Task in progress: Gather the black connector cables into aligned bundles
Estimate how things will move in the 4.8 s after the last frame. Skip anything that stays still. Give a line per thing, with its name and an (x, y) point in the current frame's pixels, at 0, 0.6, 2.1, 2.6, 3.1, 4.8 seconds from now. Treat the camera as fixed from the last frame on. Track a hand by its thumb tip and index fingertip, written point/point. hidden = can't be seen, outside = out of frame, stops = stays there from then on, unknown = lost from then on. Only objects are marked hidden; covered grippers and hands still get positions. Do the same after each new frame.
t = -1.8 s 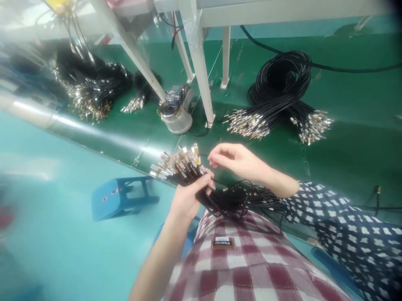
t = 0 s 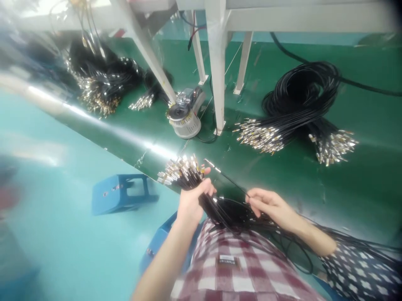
black cable bundle with silver connectors: (217, 209) (222, 228) outside hidden outside hidden
left hand: (211, 180)/(208, 176) (215, 195)/(214, 185) unknown
right hand: (247, 198)/(246, 204) (242, 227)/(243, 233) outside outside outside unknown

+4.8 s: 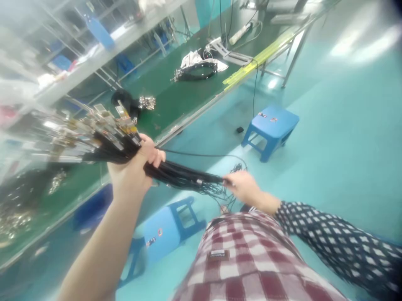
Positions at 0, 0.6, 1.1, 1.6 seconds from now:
black cable bundle with silver connectors: (188, 179) (174, 217) (174, 181) (179, 165)
right hand: (227, 182)/(225, 181) (206, 193)/(200, 194) (215, 167)/(213, 166) (182, 184)/(192, 176)

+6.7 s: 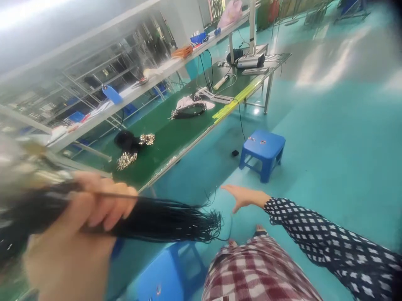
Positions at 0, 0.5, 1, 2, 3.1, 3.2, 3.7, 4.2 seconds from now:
black cable bundle with silver connectors: (157, 219) (169, 204) (180, 225) (164, 233) (220, 216) (229, 222) (230, 236) (212, 203)
right hand: (235, 213)/(220, 186) (217, 197)/(214, 195) (243, 237)/(233, 231) (183, 255)/(194, 240) (219, 178)/(226, 184) (236, 181)/(243, 184) unknown

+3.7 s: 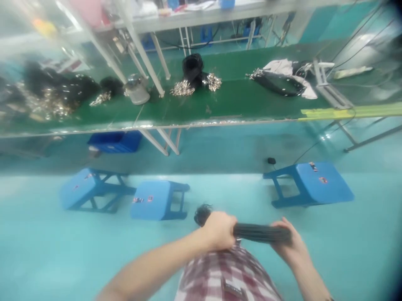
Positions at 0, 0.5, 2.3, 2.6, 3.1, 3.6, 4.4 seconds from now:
black cable bundle with silver connectors: (251, 232) (269, 200) (127, 36) (125, 72) (126, 108) (80, 118) (78, 91)
left hand: (235, 235)/(234, 231) (255, 210)/(253, 210) (150, 119)/(154, 126) (119, 106)/(117, 111) (139, 126)/(142, 121) (97, 133)/(102, 134) (80, 103)/(79, 105)

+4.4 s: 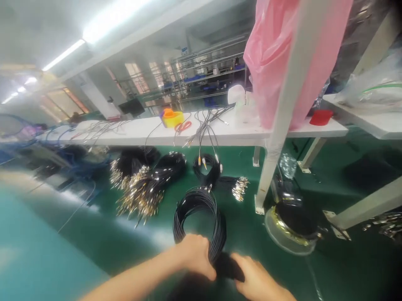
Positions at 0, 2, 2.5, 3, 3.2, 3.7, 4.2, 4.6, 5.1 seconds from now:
black cable bundle with silver connectors: (201, 219) (202, 172) (199, 172) (197, 172) (197, 174) (186, 172) stops
right hand: (241, 279)/(227, 259) (203, 188)/(212, 195) (197, 178)/(218, 184) (198, 188)/(209, 181) (196, 187)/(212, 182) (165, 178)/(169, 181) (166, 179)/(168, 181) (164, 177)/(164, 181) (168, 174)/(169, 179)

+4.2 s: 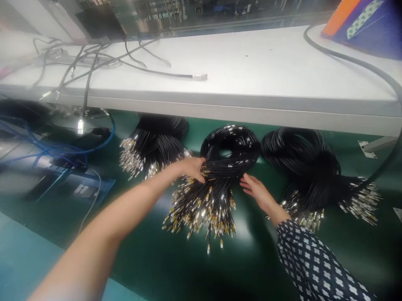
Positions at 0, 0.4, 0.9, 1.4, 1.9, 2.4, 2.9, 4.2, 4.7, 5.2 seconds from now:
black cable bundle with gold connectors and white labels: (221, 171) (220, 172) (222, 173) (221, 172) (221, 174) (218, 176) (216, 177) (214, 234) (223, 283) outside
left hand: (204, 184)/(206, 168) (203, 167)/(203, 168) (225, 177)/(212, 169) (218, 159)/(210, 151) (211, 155)/(209, 153) (213, 149)/(206, 147) (214, 138)/(215, 149) (205, 191)/(208, 180) (201, 252)/(206, 201) outside
right hand: (244, 175)/(242, 177) (241, 174)/(238, 179) (245, 167)/(239, 172) unknown

